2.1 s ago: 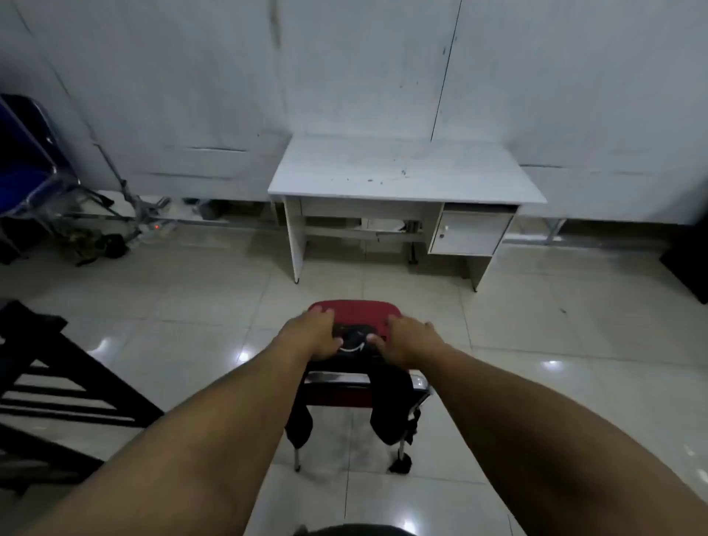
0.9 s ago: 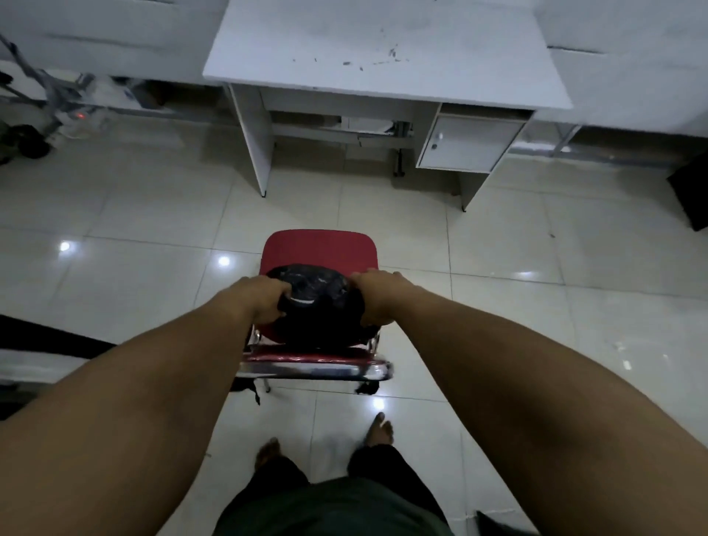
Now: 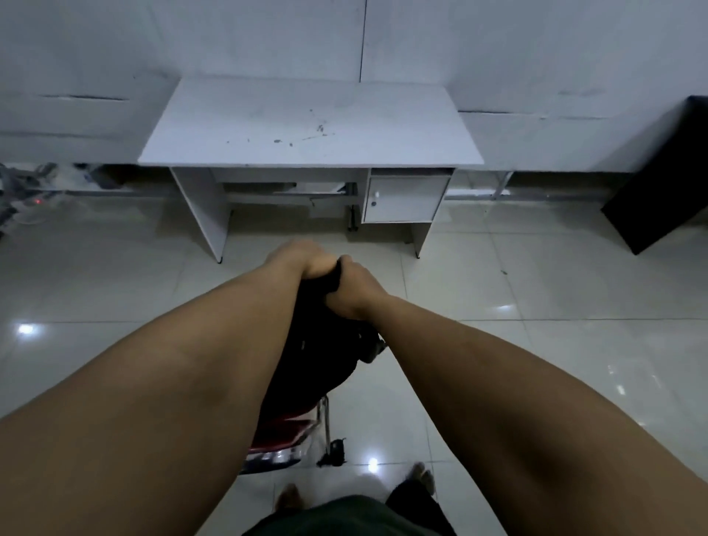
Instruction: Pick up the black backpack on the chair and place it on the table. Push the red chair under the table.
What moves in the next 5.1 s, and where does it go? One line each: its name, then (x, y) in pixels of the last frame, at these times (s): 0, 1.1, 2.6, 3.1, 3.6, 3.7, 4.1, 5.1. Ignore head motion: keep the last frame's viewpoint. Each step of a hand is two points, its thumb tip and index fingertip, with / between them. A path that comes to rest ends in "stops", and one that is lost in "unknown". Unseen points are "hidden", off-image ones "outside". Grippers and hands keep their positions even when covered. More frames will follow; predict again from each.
black backpack: (319, 348) (461, 200) (409, 70) (402, 72) (401, 69) (401, 68) (402, 64) (404, 52)
left hand: (332, 266)/(316, 275) (478, 94)/(470, 107) (402, 6)/(393, 14) (392, 2)/(380, 9) (397, 2)/outside (397, 3)/outside (400, 9)/outside (362, 46)/(349, 35)
right hand: (326, 296)/(336, 274) (519, 128)/(518, 116) outside outside outside outside outside (403, 48)/(406, 44)

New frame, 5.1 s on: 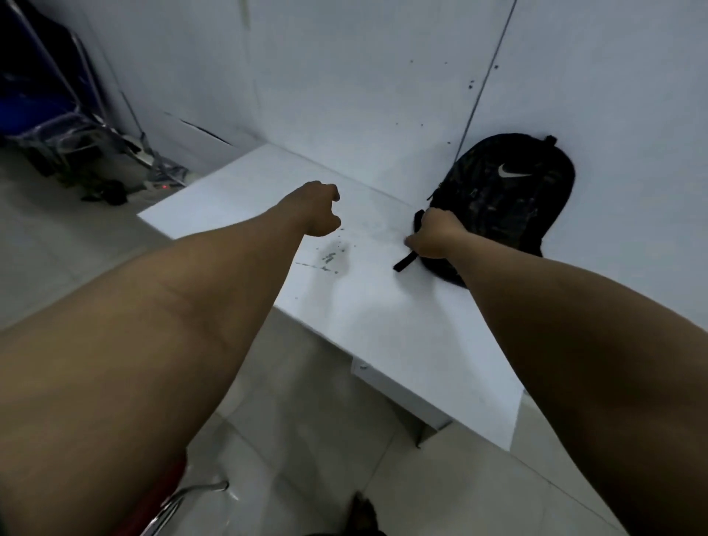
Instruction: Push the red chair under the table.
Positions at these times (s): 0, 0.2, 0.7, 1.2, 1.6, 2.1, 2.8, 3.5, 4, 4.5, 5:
red chair: (155, 503) (155, 503) (155, 503) (155, 503) (155, 503) (155, 503) (155, 503) (155, 503) outside outside outside
left hand: (335, 217)/(333, 193) (274, 248)/(277, 223) (158, 286)/(164, 258) (23, 330)/(38, 292) outside outside outside outside outside outside outside
right hand: (410, 238)/(424, 233) (352, 261)/(367, 249) (268, 305)/(278, 295) (170, 338)/(183, 328) (27, 415)/(69, 397) outside outside outside outside outside outside

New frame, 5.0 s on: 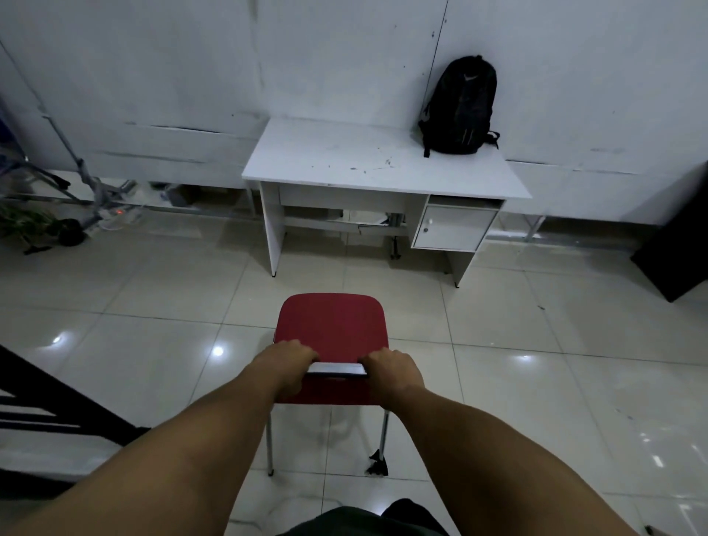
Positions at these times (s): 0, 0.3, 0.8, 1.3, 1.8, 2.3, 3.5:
red chair: (331, 348) (333, 346) (332, 329) (338, 292) (341, 266) (344, 250) (350, 249)
left hand: (298, 385)/(314, 370) (305, 380)/(324, 363) (301, 336)/(320, 327) (321, 271)/(337, 265) (325, 227)/(340, 225) (331, 191)/(346, 190) (340, 174)/(348, 173)
right hand: (374, 378)/(364, 369) (380, 373)/(368, 364) (368, 342)/(361, 336) (379, 271)/(371, 270) (376, 231)/(368, 229) (375, 194)/(365, 190) (375, 176)/(367, 172)

